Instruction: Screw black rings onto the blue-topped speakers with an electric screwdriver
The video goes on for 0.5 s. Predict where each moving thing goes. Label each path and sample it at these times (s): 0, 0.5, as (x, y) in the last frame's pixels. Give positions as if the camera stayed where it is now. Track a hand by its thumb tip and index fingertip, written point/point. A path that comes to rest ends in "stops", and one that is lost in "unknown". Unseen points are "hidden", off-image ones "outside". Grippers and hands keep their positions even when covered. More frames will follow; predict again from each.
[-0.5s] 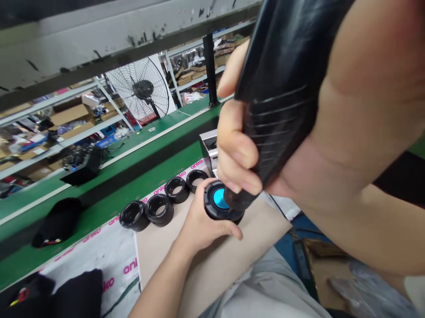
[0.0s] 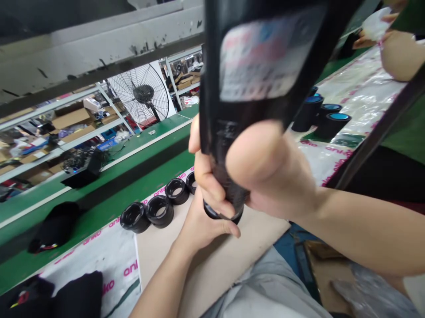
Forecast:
black electric screwdriver: (260, 92) (259, 83)
left hand: (255, 233)/(225, 191) (247, 227)/(220, 191)

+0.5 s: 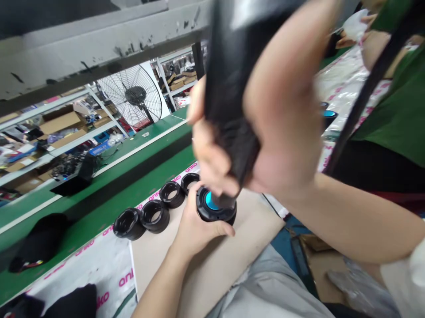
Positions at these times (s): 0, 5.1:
black electric screwdriver: (239, 88) (283, 189)
black speaker with blue top: (215, 205) (106, 152)
left hand: (241, 230)/(215, 193) (118, 153)/(94, 145)

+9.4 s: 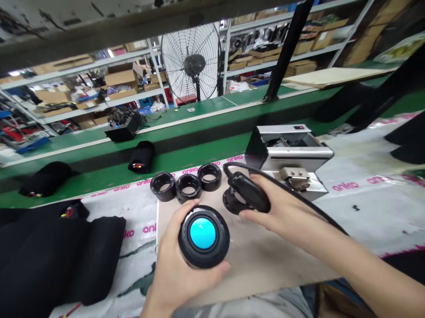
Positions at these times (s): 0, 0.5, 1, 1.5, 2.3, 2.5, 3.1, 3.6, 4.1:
black electric screwdriver: (254, 194) (244, 192) (230, 214) (231, 232) (252, 215) (257, 206) (258, 207) (248, 217) (271, 200)
black speaker with blue top: (204, 236) (202, 233) (203, 237) (197, 232) (214, 228) (216, 226) (215, 227) (208, 229) (213, 231)
black plastic ring: hidden (231, 199) (205, 233) (198, 229) (216, 222) (223, 225) (218, 225) (215, 225) (214, 229)
left hand: (219, 255)/(195, 205) (226, 261)/(197, 198) (233, 258)/(207, 197) (232, 260)/(205, 195) (244, 264)/(211, 195) (246, 264)/(210, 194) (244, 267)/(210, 195) (243, 269)/(208, 198) (245, 269)/(205, 198)
right hand: (242, 206)/(240, 183) (235, 200)/(235, 181) (228, 247)/(198, 197) (235, 236)/(207, 203) (239, 236)/(218, 191) (235, 246)/(227, 194) (232, 249)/(228, 202) (230, 239)/(231, 219) (247, 215)/(243, 183)

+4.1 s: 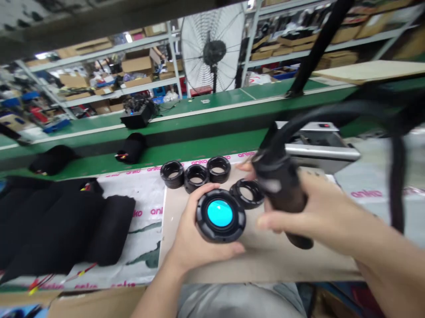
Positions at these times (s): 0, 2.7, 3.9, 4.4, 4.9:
black speaker with blue top: (220, 216) (261, 213) (269, 213) stops
black plastic ring: (220, 216) (284, 213) (285, 214) (290, 216) (289, 217)
left hand: (247, 255)/(214, 186) (319, 249)/(270, 182) (316, 251)/(274, 186) (338, 259)/(273, 184) (338, 276)/(268, 184)

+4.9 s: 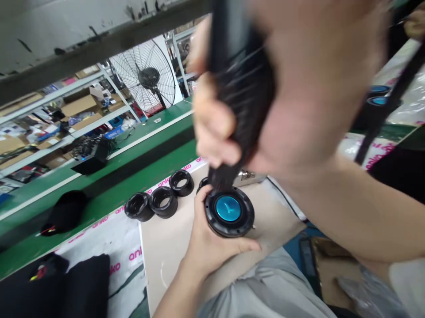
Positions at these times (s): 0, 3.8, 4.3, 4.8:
black speaker with blue top: (228, 211) (89, 205) stops
black speaker with blue top: (43, 296) (43, 296) outside (142, 264)
left hand: (265, 248)/(211, 187) (95, 262)/(71, 250) (44, 310)/outside (183, 267)/(135, 233)

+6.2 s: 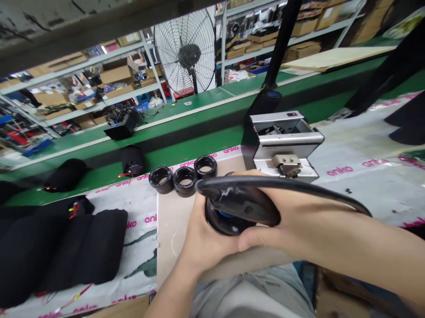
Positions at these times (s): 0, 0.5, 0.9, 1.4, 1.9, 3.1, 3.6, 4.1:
black electric screwdriver: (244, 201) (266, 186) (263, 195) (255, 193) (336, 161) hidden hidden hidden
black speaker with blue top: (224, 216) (229, 204) (229, 206) (230, 207) (230, 209) (257, 207) stops
black plastic ring: (226, 214) (231, 204) (231, 206) (232, 207) (230, 210) (253, 208) stops
left hand: (263, 247)/(228, 196) (258, 241)/(221, 180) (258, 246)/(221, 180) (260, 245)/(220, 185) (262, 237)/(220, 183) (290, 238)/(250, 179) (294, 240)/(250, 179) (287, 237)/(254, 178)
right hand: (244, 230)/(229, 185) (243, 222)/(235, 184) (242, 223)/(252, 200) (238, 224)/(228, 183) (282, 166)/(285, 150) unknown

